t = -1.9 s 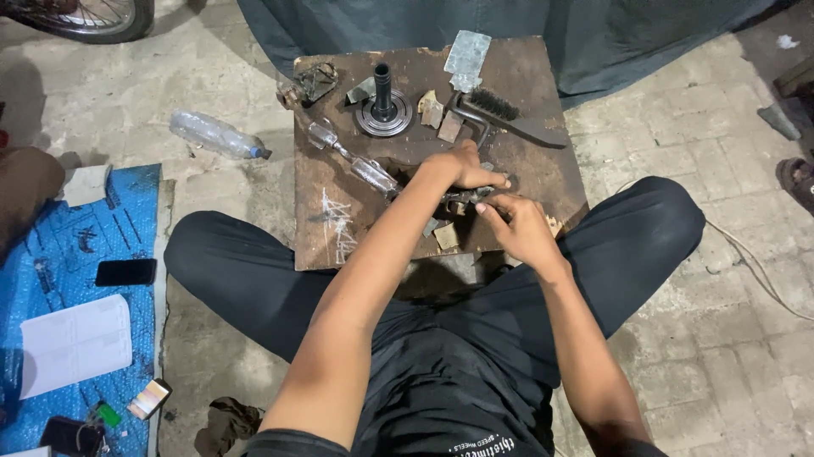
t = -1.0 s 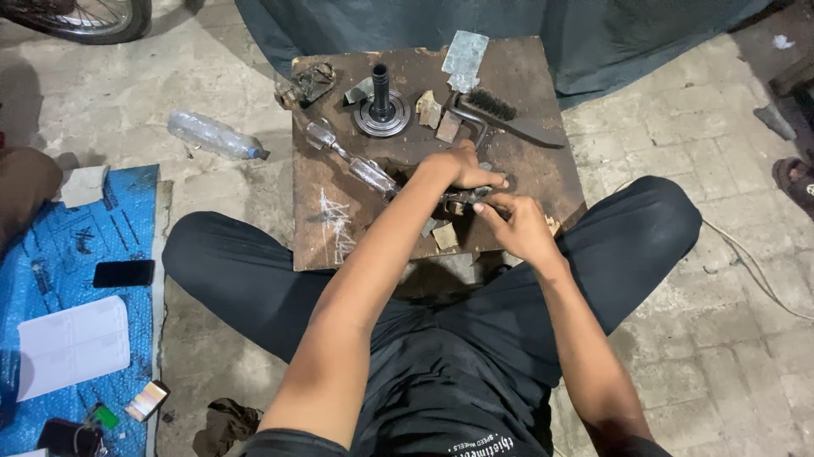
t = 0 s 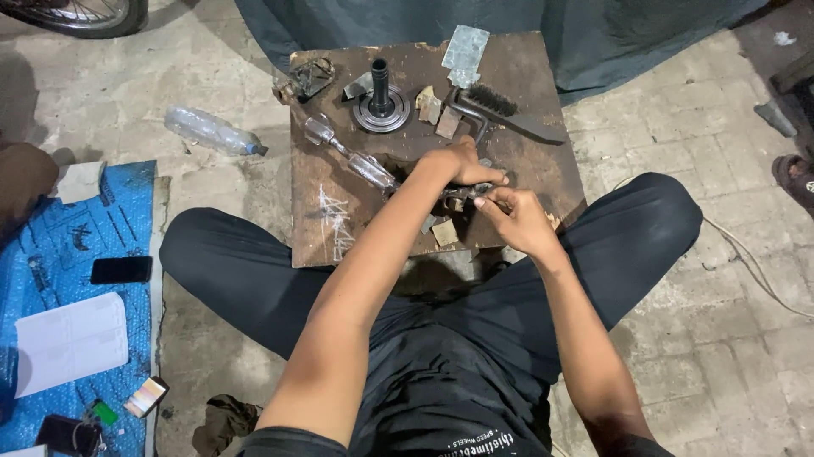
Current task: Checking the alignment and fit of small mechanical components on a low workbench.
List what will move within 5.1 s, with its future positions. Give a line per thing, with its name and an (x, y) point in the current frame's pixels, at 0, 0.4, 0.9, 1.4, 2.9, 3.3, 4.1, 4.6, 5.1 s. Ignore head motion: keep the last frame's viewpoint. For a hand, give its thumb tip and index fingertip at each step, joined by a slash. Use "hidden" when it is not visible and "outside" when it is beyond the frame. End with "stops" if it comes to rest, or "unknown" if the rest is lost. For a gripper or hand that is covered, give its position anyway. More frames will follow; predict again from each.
small flat metal blade: (480, 196) (480, 202) (492, 199) (487, 199) (483, 199) (486, 199) (466, 206) stops
right hand: (483, 202)/(483, 213) (482, 211)/(484, 212) (497, 203)/(490, 209) (498, 203)/(488, 204) (488, 204)/(486, 204) (494, 205)/(484, 211) (468, 208)/(466, 209) stops

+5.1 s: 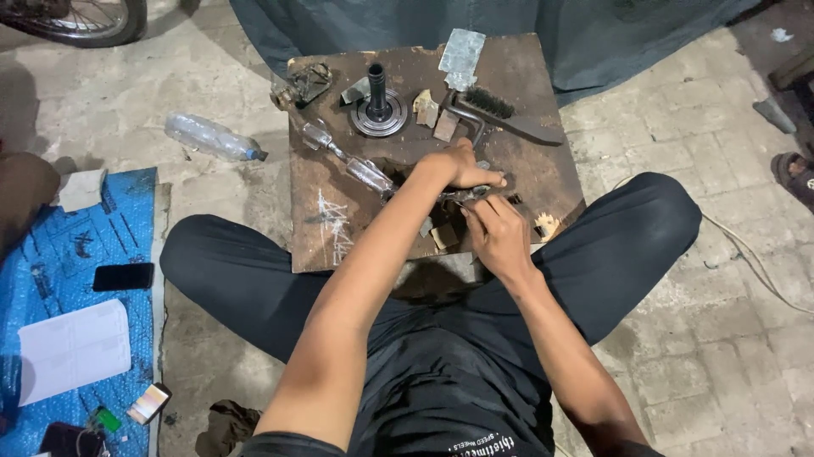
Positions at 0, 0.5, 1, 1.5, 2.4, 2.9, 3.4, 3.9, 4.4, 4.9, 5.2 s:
right hand: (462, 206)/(467, 216) (467, 210)/(465, 214) (466, 211)/(464, 210) (472, 212)/(467, 210) (467, 212)/(465, 209) (472, 210)/(469, 206) (467, 212)/(462, 210) (476, 215)/(474, 211) (467, 212)/(465, 210) (467, 210)/(464, 209) (475, 208)/(472, 206)

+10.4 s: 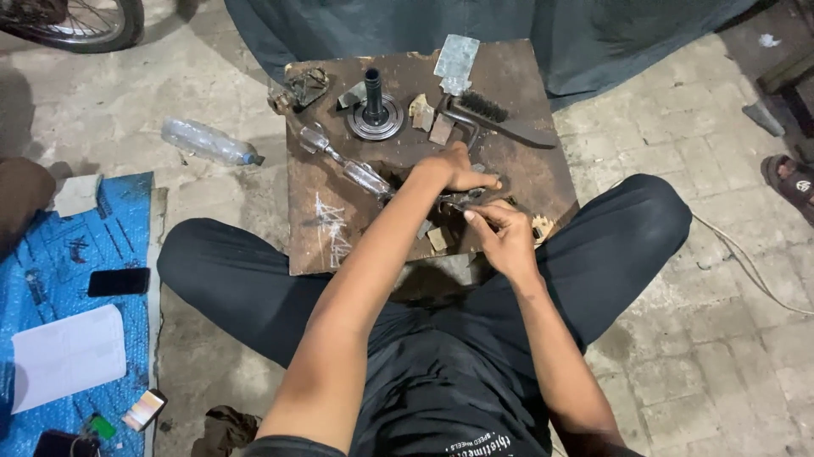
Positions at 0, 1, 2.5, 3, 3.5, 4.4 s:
right hand: (470, 213)/(466, 212) (470, 214)/(469, 208) (473, 214)/(471, 208) (471, 211)/(470, 205) (478, 201)/(471, 201) (472, 205)/(476, 197)

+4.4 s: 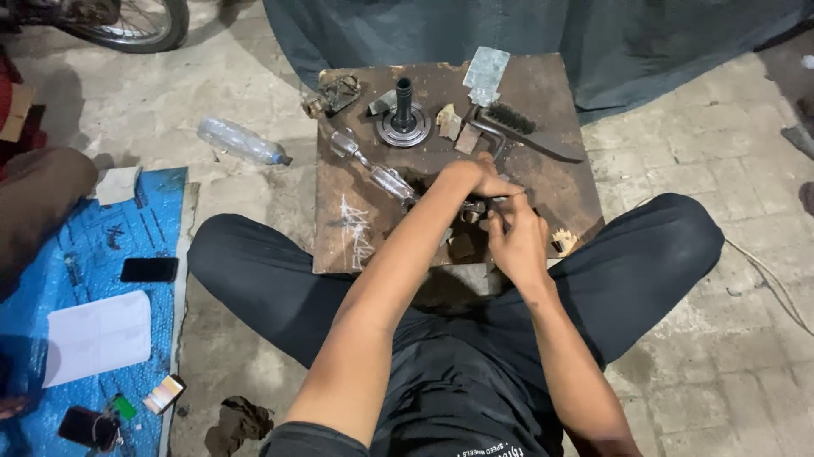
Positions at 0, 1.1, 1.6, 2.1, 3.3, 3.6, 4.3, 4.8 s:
small flat metal blade: hidden hidden hidden hidden (491, 225) (488, 229) (472, 234) (473, 232)
left hand: (524, 195)/(483, 166) (512, 200)/(482, 169) (514, 204)/(483, 176) (504, 211)/(480, 168) (464, 217)/(462, 203) (475, 234)/(465, 200) (467, 238)/(465, 202) (465, 230)/(464, 203)
right hand: (496, 214)/(500, 206) (498, 221)/(497, 218) (501, 219)/(499, 216) (499, 223)/(496, 218) (497, 233)/(493, 238) (495, 234)/(493, 240) (480, 244)/(481, 240) (479, 235)/(480, 234)

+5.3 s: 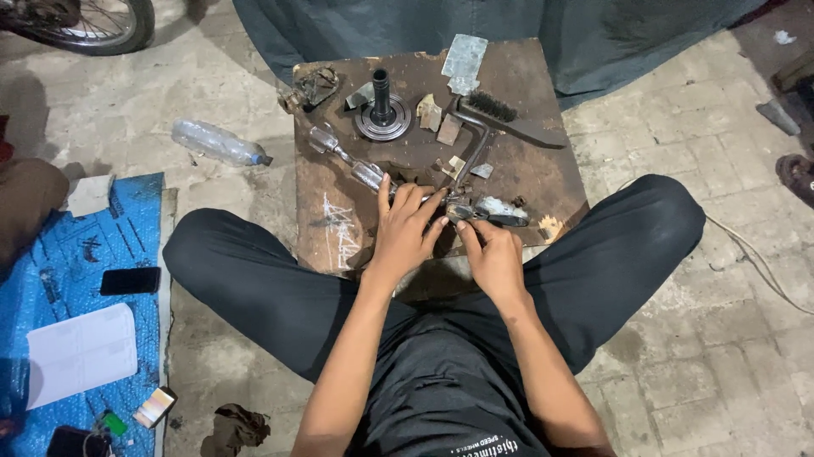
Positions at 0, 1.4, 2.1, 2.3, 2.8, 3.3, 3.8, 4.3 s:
right hand: (464, 224)/(462, 227) (473, 227)/(462, 242) (467, 225)/(470, 243) (474, 223)/(475, 244) (472, 235)/(476, 224) (466, 229)/(462, 224) (466, 227)/(463, 221) (471, 227)/(468, 217)

